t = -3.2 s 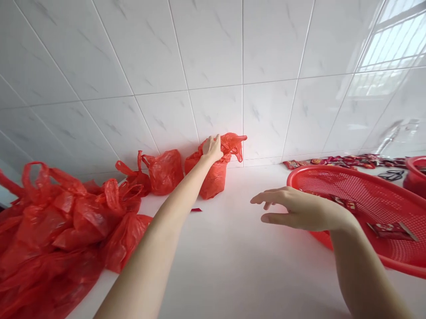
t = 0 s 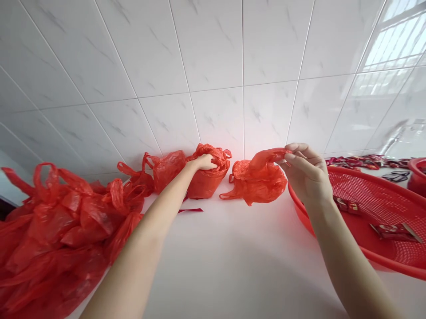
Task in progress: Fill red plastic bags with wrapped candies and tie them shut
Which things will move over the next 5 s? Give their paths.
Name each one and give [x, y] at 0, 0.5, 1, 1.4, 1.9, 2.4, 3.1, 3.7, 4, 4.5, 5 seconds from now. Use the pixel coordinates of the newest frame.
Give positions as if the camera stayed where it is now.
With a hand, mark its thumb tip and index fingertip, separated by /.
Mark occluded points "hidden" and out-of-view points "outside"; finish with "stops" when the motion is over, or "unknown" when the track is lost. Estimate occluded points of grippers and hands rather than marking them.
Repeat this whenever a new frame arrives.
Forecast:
open red plastic bag: [263, 179] [259, 185] [277, 188] [255, 176] [239, 182] [234, 201] [238, 199] [236, 212] [238, 219] [235, 214] [233, 228]
left hand: [216, 164]/[217, 164] [220, 152]/[225, 151] [266, 191]/[266, 185] [246, 181]/[251, 180] [217, 177]/[221, 176] [222, 180]/[230, 182] [228, 210]/[220, 219] [222, 223]/[214, 222] [217, 232]/[209, 233] [211, 223]/[212, 225] [220, 222]/[221, 231]
right hand: [285, 154]/[291, 151] [277, 158]/[281, 154] [279, 157]/[283, 154] [253, 177]/[266, 142] [272, 169]/[270, 163] [261, 173]/[256, 174] [283, 189]/[267, 194] [257, 210]/[253, 220] [262, 223]/[258, 220] [254, 219]/[256, 220] [261, 216]/[254, 221]

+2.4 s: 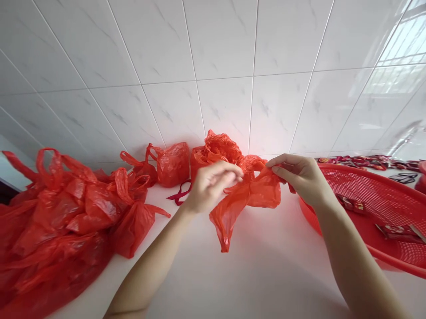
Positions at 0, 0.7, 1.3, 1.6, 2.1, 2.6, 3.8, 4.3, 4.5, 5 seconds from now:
open red plastic bag: [244, 195] [245, 193] [242, 206] [243, 213] [239, 208] [238, 222] [246, 223] stops
left hand: [232, 173]/[239, 175] [233, 204]/[226, 212] [227, 216]/[220, 215] [222, 225]/[216, 226] [214, 215]/[216, 217] [225, 215]/[225, 224] [238, 223]/[240, 227] [232, 217]/[233, 221] stops
right hand: [273, 168]/[267, 169] [293, 185]/[275, 190] [262, 205]/[257, 215] [266, 218]/[262, 215] [259, 213]/[260, 214] [266, 211]/[258, 215] [259, 203]/[256, 198] [323, 195]/[312, 176] unknown

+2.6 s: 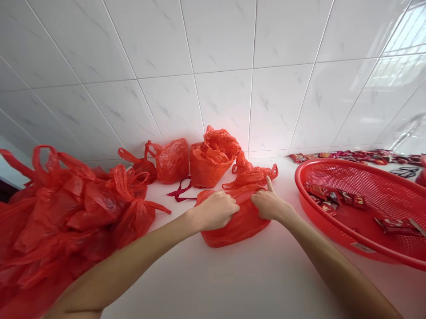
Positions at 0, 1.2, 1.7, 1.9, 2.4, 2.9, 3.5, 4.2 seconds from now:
open red plastic bag: [238, 217] [246, 218] stops
handful of wrapped candies: hidden hidden [321, 194] [321, 194] [323, 195] [328, 187] [333, 198] hidden
left hand: [225, 211]/[225, 220] [237, 218]/[239, 222] [232, 212]/[233, 217] stops
right hand: [266, 207]/[258, 211] [259, 198]/[256, 194] [323, 190]/[312, 171] unknown

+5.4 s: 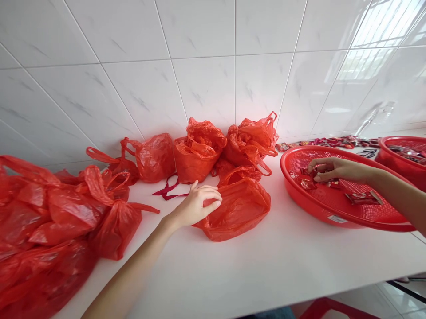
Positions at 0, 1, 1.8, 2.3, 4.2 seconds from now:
open red plastic bag: [236, 209] [234, 216] [235, 213] [235, 210] [239, 217]
handful of wrapped candies: [316, 172] [227, 212] [224, 209] stops
handful of wrapped candies: [303, 183] [303, 183] [303, 183] [304, 183] [242, 226]
left hand: [221, 202]/[222, 206] [215, 216]/[222, 204] [230, 229]/[236, 227] [237, 237]/[242, 236] [216, 221]/[217, 225]
right hand: [311, 179]/[310, 175] [233, 200]/[229, 200] [294, 174]/[289, 172] [298, 190]/[303, 193] [264, 241]/[252, 219]

